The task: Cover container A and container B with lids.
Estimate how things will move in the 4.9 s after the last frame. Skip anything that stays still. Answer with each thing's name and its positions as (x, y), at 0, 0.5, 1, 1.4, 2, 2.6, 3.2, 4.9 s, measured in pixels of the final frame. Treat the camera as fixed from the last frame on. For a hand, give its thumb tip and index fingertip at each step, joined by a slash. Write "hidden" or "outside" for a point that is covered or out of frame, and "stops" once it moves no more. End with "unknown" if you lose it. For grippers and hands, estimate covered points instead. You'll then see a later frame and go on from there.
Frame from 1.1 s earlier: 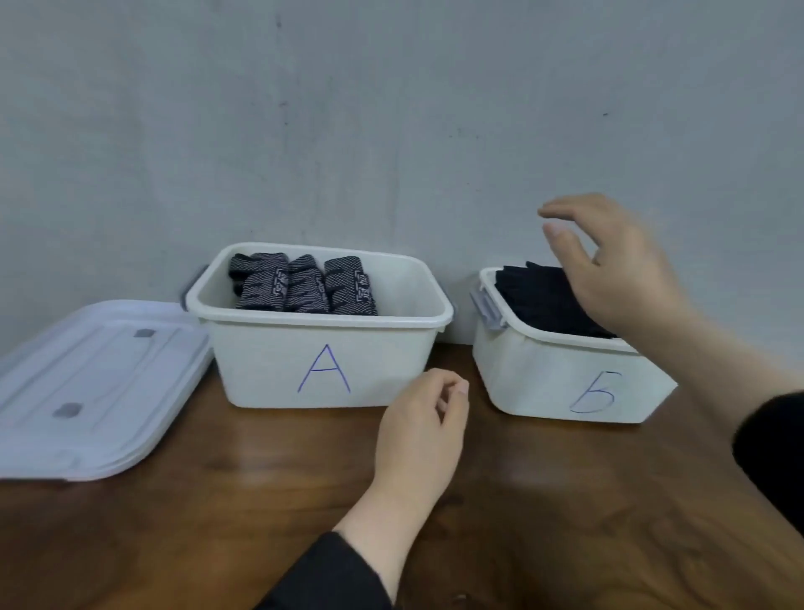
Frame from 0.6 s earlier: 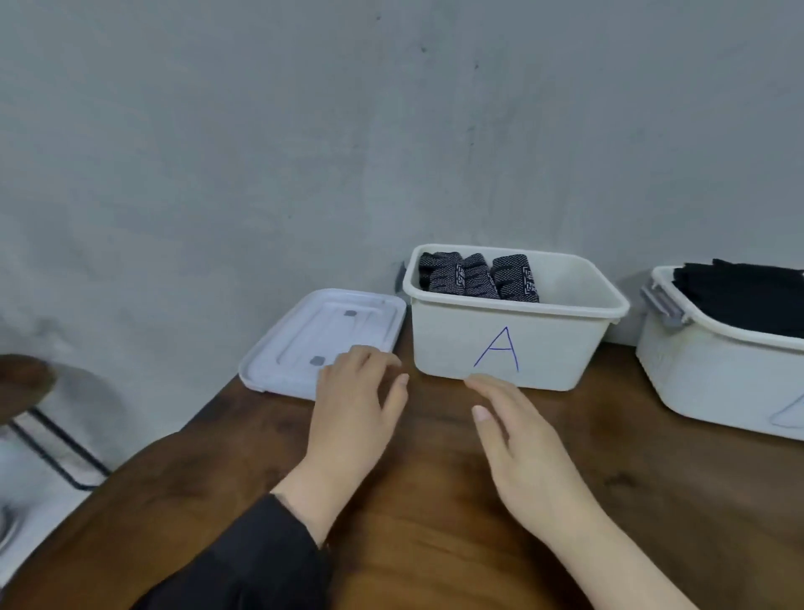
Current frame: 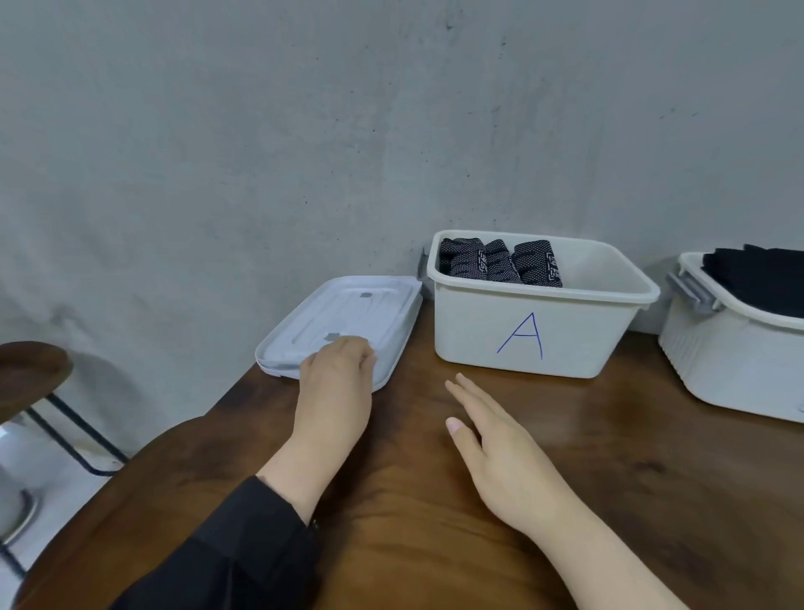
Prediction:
pale lavender plastic lid with gray handle: (342, 321) (361, 177) (549, 184) (543, 201) (526, 269) (524, 271) (527, 272) hidden
pale lavender plastic lid with gray handle: (387, 356) (387, 356) (387, 356) (387, 356) (387, 356) (387, 356) (387, 356) (699, 159)
left hand: (361, 358)/(367, 369) (271, 240)/(277, 237) (391, 104)/(420, 116) (449, 214)/(445, 226) (446, 257)/(427, 269) (456, 259)/(428, 261) (445, 247)/(441, 272) (493, 81)/(524, 109)
right hand: (452, 417)/(445, 377) (514, 362)/(508, 321) (683, 188)/(683, 184) (660, 215)/(652, 218) (631, 271)/(659, 289) (611, 275)/(618, 287) (629, 272)/(633, 266) outside

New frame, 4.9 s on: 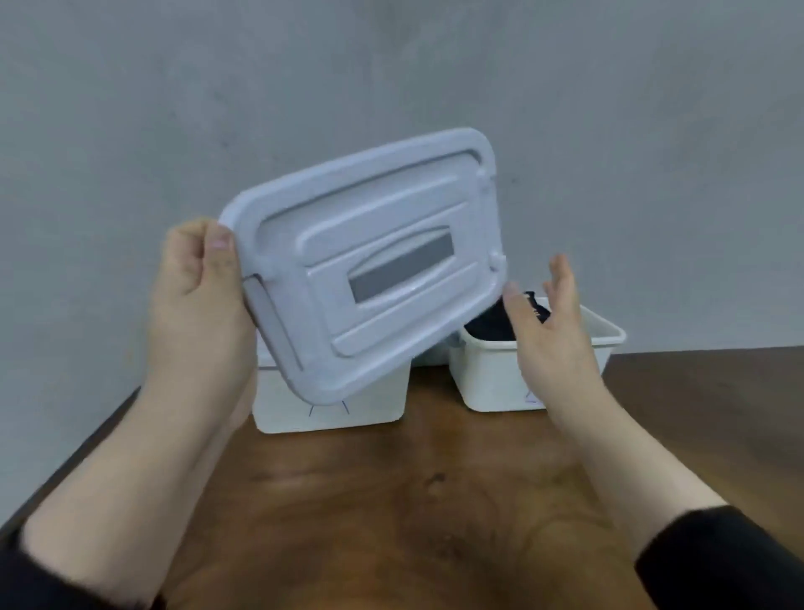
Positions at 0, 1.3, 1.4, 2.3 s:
pale lavender plastic lid with gray handle: (371, 264) (540, 319) (538, 321) (533, 330)
left hand: (208, 224)/(237, 243) (492, 305)/(481, 314) (491, 306)/(473, 317) (488, 316)/(469, 324)
right hand: (511, 282)/(552, 250) (618, 320)/(648, 325) (618, 321)/(647, 325) (606, 318)/(605, 320)

